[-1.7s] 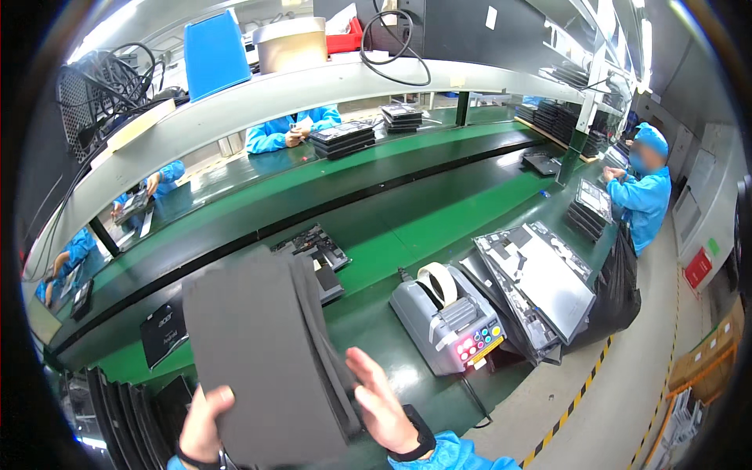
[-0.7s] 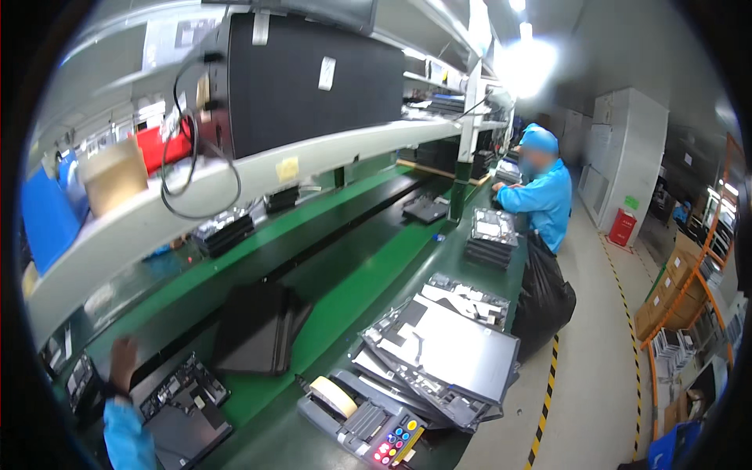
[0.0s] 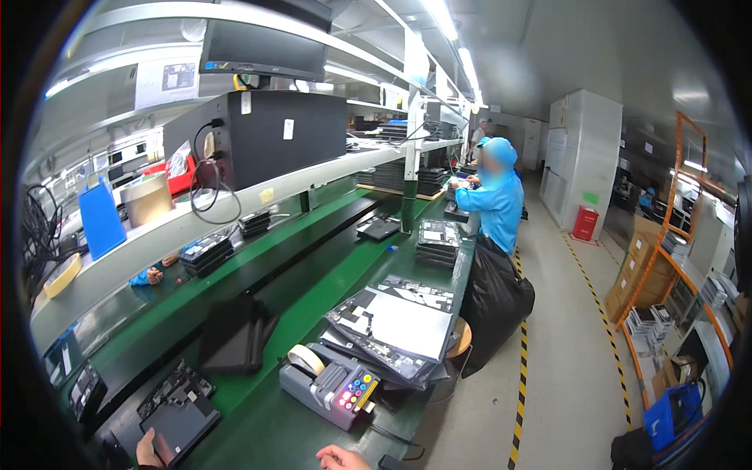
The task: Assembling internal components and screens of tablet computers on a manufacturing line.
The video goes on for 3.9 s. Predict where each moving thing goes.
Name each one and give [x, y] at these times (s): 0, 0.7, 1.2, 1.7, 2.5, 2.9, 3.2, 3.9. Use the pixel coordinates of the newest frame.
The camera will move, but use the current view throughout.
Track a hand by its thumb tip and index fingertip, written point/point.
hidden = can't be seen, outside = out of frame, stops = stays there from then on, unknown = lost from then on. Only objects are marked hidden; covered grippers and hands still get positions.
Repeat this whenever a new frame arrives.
tablet screen panel: [179, 428] [140, 454] outside outside outside outside outside outside
tablet chassis with circuit boards: [176, 394] [140, 422] outside outside [273, 467] stops
left hand: [151, 431]/[157, 433] [157, 452]/[158, 450] outside outside outside outside outside outside
right hand: [325, 461]/[319, 458] [334, 453]/[330, 453] [325, 453]/[319, 445] [344, 446]/[337, 439] [319, 451]/[310, 453] [308, 434]/[298, 435] [351, 463]/[346, 464] outside

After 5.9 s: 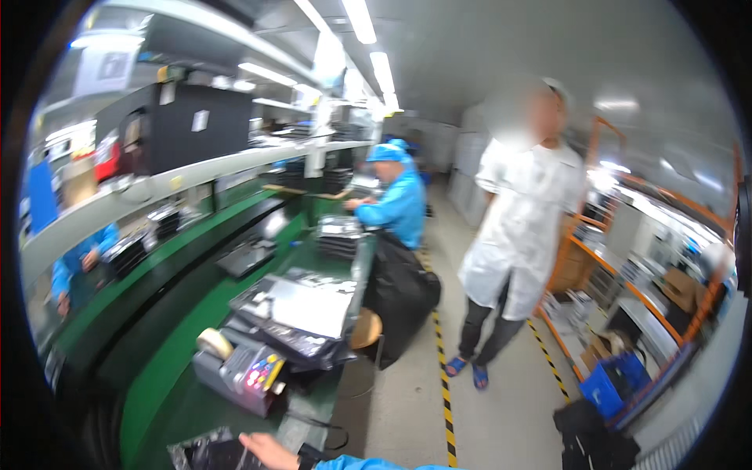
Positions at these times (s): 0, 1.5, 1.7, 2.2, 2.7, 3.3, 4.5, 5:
tablet screen panel: [221, 455] outside outside outside outside outside outside outside
right hand: [242, 442]/[245, 446] [256, 428]/[258, 440] [268, 437]/[271, 434] outside/[264, 458] [313, 454]/[299, 461] [296, 434]/[287, 444] [300, 442]/[291, 452] [307, 435]/[304, 445]

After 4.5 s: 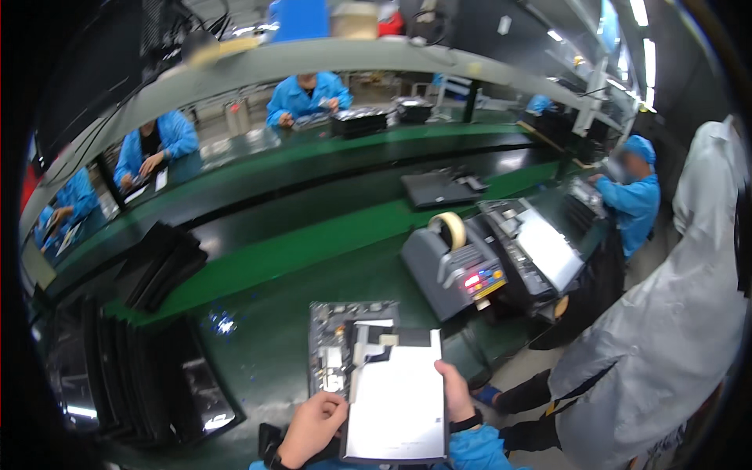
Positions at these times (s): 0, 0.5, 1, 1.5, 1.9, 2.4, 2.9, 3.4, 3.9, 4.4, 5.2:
tablet screen panel: [396, 396] [417, 398] [418, 401] [416, 405] [386, 341] [404, 312] [396, 329] [375, 356] [374, 361] [373, 358] [351, 358]
tablet chassis with circuit boards: [341, 341] [341, 341] [341, 341] [341, 341] [341, 341] [341, 341] [325, 376] [321, 368] [332, 366] [356, 353] [343, 344]
left hand: [348, 407]/[346, 406] [325, 361]/[322, 360] [234, 329]/[233, 326] [346, 450]/[356, 416] [326, 374]/[331, 371] [320, 332]/[329, 325] [362, 406]/[358, 386] [322, 420]/[317, 421] [332, 416]/[319, 420] [311, 386]/[303, 387] [297, 305]/[292, 313]
right hand: [440, 361]/[422, 364] [452, 359]/[440, 365] [456, 360]/[444, 364] [445, 348]/[429, 345] [475, 328]/[465, 326] [443, 318]/[441, 330] [433, 324]/[429, 339] [414, 351]/[415, 364] [406, 335]/[425, 336] [413, 330]/[408, 338] [378, 321]/[388, 334]

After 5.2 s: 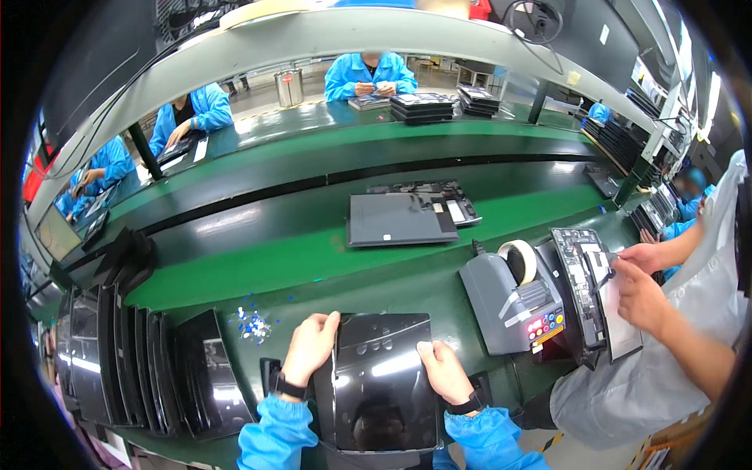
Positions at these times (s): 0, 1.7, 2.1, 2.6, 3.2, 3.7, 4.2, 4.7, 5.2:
tablet screen panel: [383, 382] [397, 385] [396, 382] [399, 378] [404, 368] [406, 375] [402, 392] [385, 388] [406, 406]
tablet chassis with circuit boards: [381, 382] [398, 385] [396, 383] [398, 379] [403, 369] [406, 375] [402, 392] [385, 388] [406, 407]
small piece of masking tape: hidden [474, 343] [444, 321] [444, 319] [439, 328] hidden hidden hidden hidden
left hand: [332, 319]/[326, 324] [373, 321]/[373, 322] [373, 323]/[373, 324] [379, 325]/[379, 322] [382, 324]/[382, 324] [398, 329]/[387, 298] [396, 323]/[384, 297] [310, 396]/[299, 383] [329, 392]/[323, 382]
right hand: [419, 345]/[426, 358] [480, 351]/[480, 352] [432, 329]/[438, 329] [426, 337]/[440, 330] [437, 336]/[444, 346] [438, 340]/[443, 338] [439, 321]/[437, 334] [465, 373]/[451, 387] [544, 337]/[537, 342]

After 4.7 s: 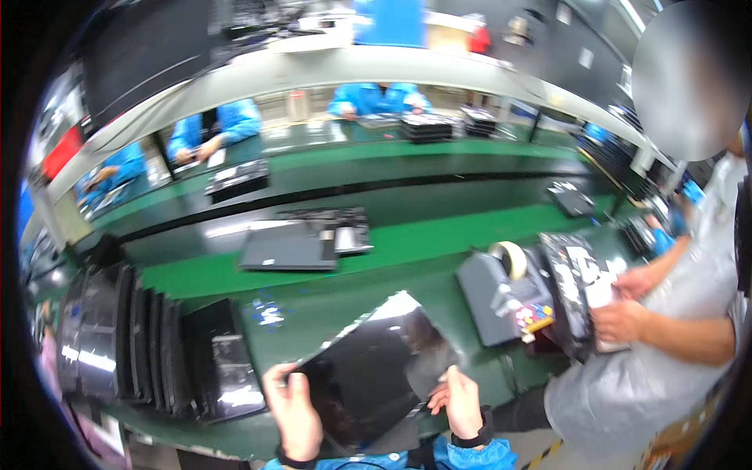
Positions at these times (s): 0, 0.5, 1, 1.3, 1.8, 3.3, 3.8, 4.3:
tablet screen panel: [374, 374] [393, 388] [367, 417] [363, 411] [348, 416] [352, 228] stops
tablet chassis with circuit boards: [374, 374] [393, 388] [367, 417] [363, 411] [348, 416] [352, 228] stops
tablet screen panel: [290, 246] [290, 246] [290, 246] [290, 246] [290, 246] [290, 246] [215, 275] [226, 273]
tablet chassis with circuit boards: [342, 228] [342, 228] [342, 228] [342, 228] [342, 228] [342, 228] [245, 247] [250, 238]
small piece of masking tape: [528, 338] [528, 337] [444, 360] [363, 371] hidden [321, 208] stops
left hand: [301, 380]/[292, 367] [320, 375]/[315, 364] [342, 387]/[336, 373] [335, 381]/[330, 368] [330, 384]/[323, 371] [336, 204]/[324, 199] [174, 260]/[173, 263] [189, 256]/[188, 253]
right hand: [453, 369]/[439, 382] [531, 335]/[525, 340] [382, 384]/[395, 373] [367, 377]/[378, 366] [352, 381]/[357, 373] [470, 382]/[466, 383] stops

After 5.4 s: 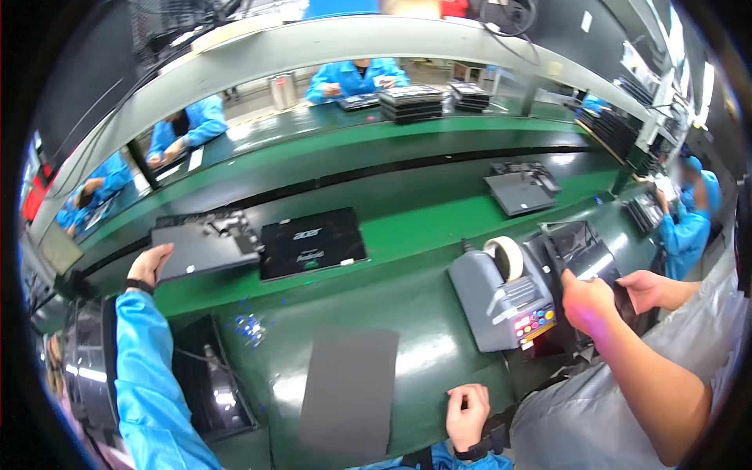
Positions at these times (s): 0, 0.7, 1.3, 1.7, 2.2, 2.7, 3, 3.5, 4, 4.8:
tablet screen panel: [206, 247] [361, 400] [377, 401] [386, 407] [387, 412] [385, 412] [386, 413] [386, 413] [387, 414] [380, 444]
tablet chassis with circuit boards: [223, 226] [311, 364] [319, 384] [323, 374] [325, 376] [329, 368] [331, 363] [329, 379] stops
left hand: [166, 247]/[169, 249] [342, 437]/[344, 428] [312, 457]/[310, 455] [330, 427]/[331, 423] [335, 433]/[339, 440] [336, 433]/[327, 425] [337, 436]/[336, 427] [238, 325]/[237, 322] [260, 337]/[257, 336] [339, 461]/[341, 451]
right hand: [456, 394]/[455, 398] [398, 385]/[404, 364] [413, 376]/[417, 368] [424, 380]/[423, 377] [422, 385]/[417, 382] [420, 387]/[417, 382] [420, 388]/[417, 382] [420, 387]/[420, 382] [420, 388]/[420, 383] [441, 418]/[429, 418]

